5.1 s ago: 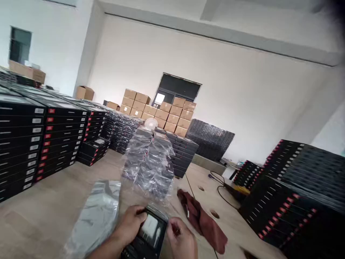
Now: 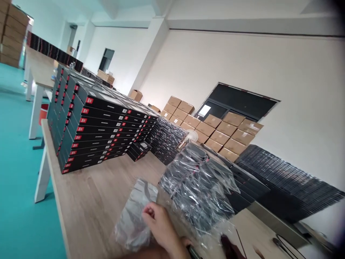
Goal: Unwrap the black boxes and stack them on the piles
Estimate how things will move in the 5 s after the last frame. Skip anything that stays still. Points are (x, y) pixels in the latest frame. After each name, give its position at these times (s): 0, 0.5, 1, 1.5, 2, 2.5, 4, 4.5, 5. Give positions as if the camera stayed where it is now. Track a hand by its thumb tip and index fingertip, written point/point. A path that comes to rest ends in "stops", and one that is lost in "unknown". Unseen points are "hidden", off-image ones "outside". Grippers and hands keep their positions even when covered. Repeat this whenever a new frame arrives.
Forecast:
black product box: hidden hidden outside outside (169, 230) outside outside outside outside
clear plastic sleeve: (138, 213) (158, 202) outside outside outside outside outside outside outside
right hand: (147, 219)/(145, 219) (172, 203)/(169, 207) outside outside outside outside outside outside outside

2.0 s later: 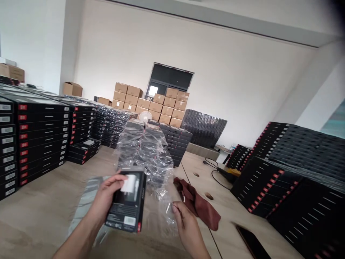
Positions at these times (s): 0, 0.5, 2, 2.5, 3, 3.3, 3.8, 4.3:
black product box: (127, 201) (140, 239) (143, 232) (142, 234) (143, 231) (143, 235) (144, 238) (144, 232)
clear plastic sleeve: (161, 212) (160, 211) (162, 209) (159, 209) (174, 211) (165, 205) (154, 203) (160, 204)
left hand: (126, 182)/(129, 181) (152, 217)/(150, 221) (148, 216)/(142, 215) (150, 221)/(143, 220) (144, 214)/(144, 191) (143, 225)/(150, 209) (147, 234)/(149, 216) (145, 214)/(149, 203)
right hand: (175, 208)/(172, 211) (163, 216)/(156, 214) (167, 228)/(166, 222) (163, 212)/(164, 216) (190, 203)/(190, 201) (173, 207)/(173, 209) (164, 209)/(163, 208) (168, 213)/(165, 207)

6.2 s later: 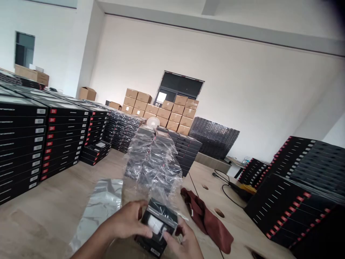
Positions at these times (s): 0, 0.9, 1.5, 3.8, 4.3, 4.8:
black product box: (157, 228) (187, 216) (184, 224) hidden hidden hidden
clear plastic sleeve: (163, 209) (183, 222) (178, 235) hidden hidden hidden
black product box: (98, 146) (98, 146) (98, 146) (91, 141) (108, 172) (140, 228)
right hand: (163, 230)/(162, 214) (199, 212)/(194, 209) (196, 213)/(191, 213) (92, 153)/(94, 143) (125, 192)/(119, 178) unknown

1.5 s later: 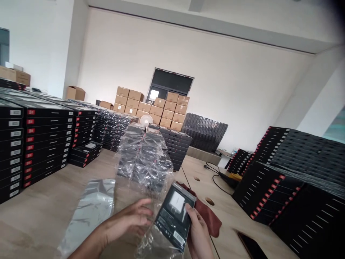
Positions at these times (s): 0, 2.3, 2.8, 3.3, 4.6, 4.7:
black product box: (88, 147) (80, 142) (99, 172) (132, 223) (136, 240) (136, 241)
right hand: (186, 204)/(182, 204) (82, 153)/(84, 144) (117, 190)/(110, 177) unknown

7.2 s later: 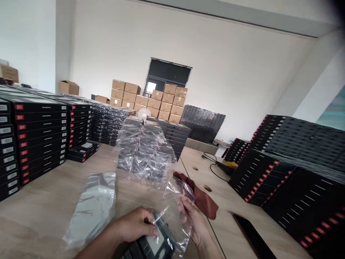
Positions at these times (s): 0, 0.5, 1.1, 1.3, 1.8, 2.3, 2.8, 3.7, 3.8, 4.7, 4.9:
black product box: (153, 240) (144, 230) (145, 226) (144, 225) (148, 227) (147, 236) (151, 235) (150, 232) (149, 231) (147, 220) (147, 221)
clear plastic sleeve: (175, 216) (157, 199) (159, 197) (159, 198) (177, 198) (165, 203) (165, 202) (160, 202) (160, 201) (161, 197) (162, 196)
left hand: (160, 233)/(158, 234) (157, 211)/(151, 217) (154, 215)/(151, 213) (152, 212)/(151, 214) (149, 216)/(153, 193) (151, 234)/(152, 211) (155, 233)/(155, 210) (150, 219)/(159, 210) (149, 217)/(157, 209) (148, 201)/(151, 195) (149, 203)/(155, 201)
right hand: (180, 197)/(181, 195) (157, 215)/(158, 219) (164, 203)/(164, 209) (162, 207)/(165, 200) (182, 198)/(183, 196) (164, 204)/(165, 215) (166, 206)/(166, 209) (166, 204)/(166, 207) (168, 207)/(167, 209) (170, 210)/(168, 213) (171, 203)/(170, 207)

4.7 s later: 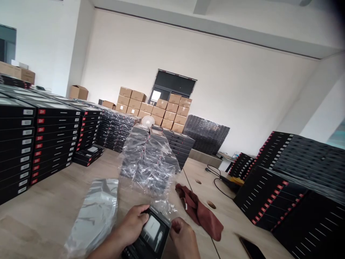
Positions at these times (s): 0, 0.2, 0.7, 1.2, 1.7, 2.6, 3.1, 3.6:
black product box: (149, 235) (149, 235) (150, 237) (149, 231) (150, 226) (168, 231) (168, 231) (178, 229)
clear plastic sleeve: (163, 210) (165, 210) (165, 212) (162, 205) (158, 200) (170, 222) (169, 225) (178, 227)
left hand: (150, 213)/(153, 207) (152, 216)/(157, 214) (153, 220)/(159, 219) (151, 212)/(156, 208) (147, 205)/(150, 201) (148, 250)/(150, 232) (152, 251)/(156, 236) outside/(157, 242)
right hand: (173, 225)/(170, 228) (174, 217)/(172, 222) (176, 221)/(176, 226) (172, 220)/(171, 224) (170, 214)/(169, 218) unknown

